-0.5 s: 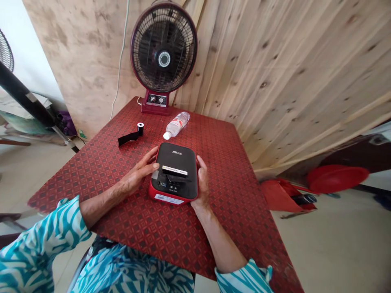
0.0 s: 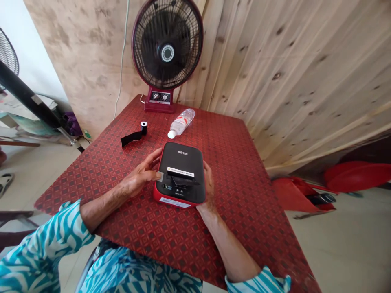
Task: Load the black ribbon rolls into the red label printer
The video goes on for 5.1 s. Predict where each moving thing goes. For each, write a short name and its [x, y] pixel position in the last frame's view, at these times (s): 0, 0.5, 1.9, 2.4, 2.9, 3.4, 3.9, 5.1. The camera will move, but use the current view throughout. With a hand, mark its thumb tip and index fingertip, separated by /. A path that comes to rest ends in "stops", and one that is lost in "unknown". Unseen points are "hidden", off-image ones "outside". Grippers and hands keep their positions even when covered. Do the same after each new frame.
black ribbon roll with white core: hidden [179, 169] [183, 169] [151, 131] [162, 131] [160, 133] stops
black ribbon roll with white core: [144, 128] [144, 128] [144, 128] [144, 128] [144, 128] [144, 128] [143, 130] [158, 162]
left hand: [160, 176]/[166, 149] [159, 177]/[166, 150] [179, 171]/[184, 168] [148, 136]/[147, 125] [162, 131]/[161, 128] [140, 124]/[140, 119] [145, 133]/[142, 129] [161, 170]/[167, 163]

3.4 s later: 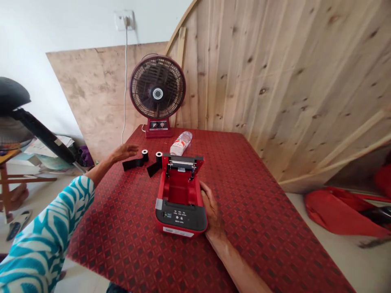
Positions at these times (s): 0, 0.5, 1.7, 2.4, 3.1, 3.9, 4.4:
black ribbon roll with white core: [145, 155] [144, 158] [153, 191] [183, 194] [182, 196] [184, 198] [173, 197]
left hand: [142, 152]/[142, 147] [146, 160]/[143, 156] [156, 197]/[164, 189] [178, 197]/[186, 188] [180, 190]/[182, 188] [178, 225]/[183, 226] [173, 230]/[183, 227]

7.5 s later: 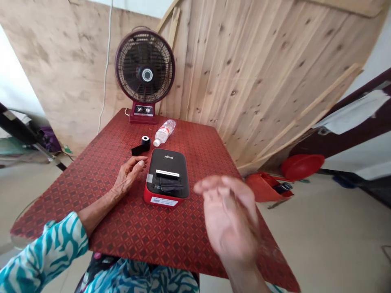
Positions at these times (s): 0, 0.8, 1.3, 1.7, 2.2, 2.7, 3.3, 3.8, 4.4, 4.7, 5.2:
black ribbon roll with white core: [145, 142] [145, 142] [145, 142] [145, 142] [145, 142] [145, 142] [145, 142] [145, 142] [148, 139] [133, 129] [174, 166]
black ribbon roll with white core: hidden hidden [167, 171] [167, 171] [167, 169] [164, 168] [121, 136] [132, 141] stops
left hand: [143, 162]/[147, 159] [148, 172]/[149, 156] [149, 174]/[149, 158] [149, 173]/[150, 158] [169, 168]/[171, 171] [165, 170]/[169, 167] [125, 139]/[124, 130] [133, 144]/[133, 139] [145, 141]/[148, 139] [133, 128]/[134, 123] [168, 169]/[169, 156]
right hand: [216, 200]/[206, 190] [186, 164]/[180, 158] stops

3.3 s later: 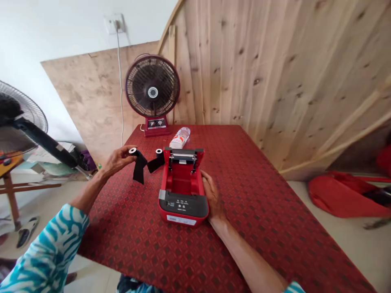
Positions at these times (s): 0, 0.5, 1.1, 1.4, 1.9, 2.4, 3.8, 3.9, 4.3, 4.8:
black ribbon roll with white core: [159, 155] [159, 155] [160, 154] [141, 148] [180, 183] [182, 183] [185, 186] [181, 189] [177, 190] hidden
black ribbon roll with white core: [134, 155] [148, 157] stops
left hand: [138, 158]/[137, 149] [149, 159]/[149, 154] [160, 155]/[162, 152] [143, 146]/[145, 140] [177, 185]/[180, 171] [182, 187]/[186, 181] [185, 222]/[189, 214] [184, 223]/[188, 214] [183, 230]/[187, 215] [160, 183]/[159, 169]
right hand: [203, 178]/[197, 171] [205, 178]/[197, 172] [203, 178]/[196, 171] [203, 179]/[196, 171] [202, 177]/[195, 170] [202, 177]/[195, 169] [203, 177]/[197, 169] [205, 172]/[199, 165] [209, 158]/[195, 163] [200, 180]/[197, 170]

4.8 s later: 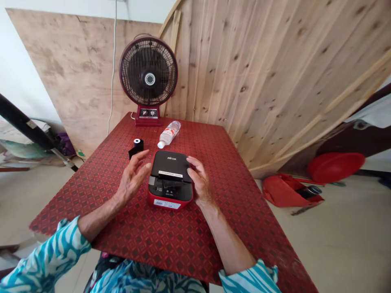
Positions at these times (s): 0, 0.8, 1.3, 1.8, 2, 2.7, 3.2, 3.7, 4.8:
black ribbon roll with white core: hidden hidden hidden [170, 174] [170, 174] [169, 173] [170, 171] [141, 137] [151, 145]
left hand: [152, 169]/[152, 156] [152, 172]/[156, 157] [153, 179]/[157, 157] [153, 181]/[156, 157] [153, 180]/[156, 158] [172, 172]/[173, 174] [170, 174]/[176, 172] [141, 141]/[145, 130] [139, 148]/[142, 144]

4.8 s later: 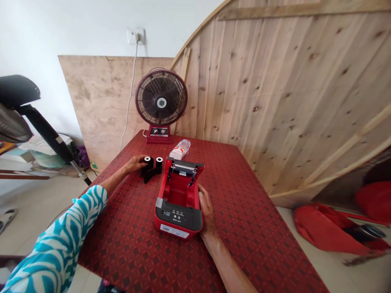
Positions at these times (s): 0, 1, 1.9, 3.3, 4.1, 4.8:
black ribbon roll with white core: [148, 162] [175, 191] [177, 197] hidden hidden hidden
left hand: [148, 166]/[151, 161] [179, 197]/[181, 192] [178, 202]/[177, 205] [171, 227]/[181, 228] [165, 189]/[164, 172] [158, 200]/[164, 176]
right hand: [200, 193]/[195, 184] [199, 190]/[194, 182] [199, 191]/[193, 182] [200, 184]/[192, 187] [198, 193]/[198, 180] [200, 195]/[196, 185]

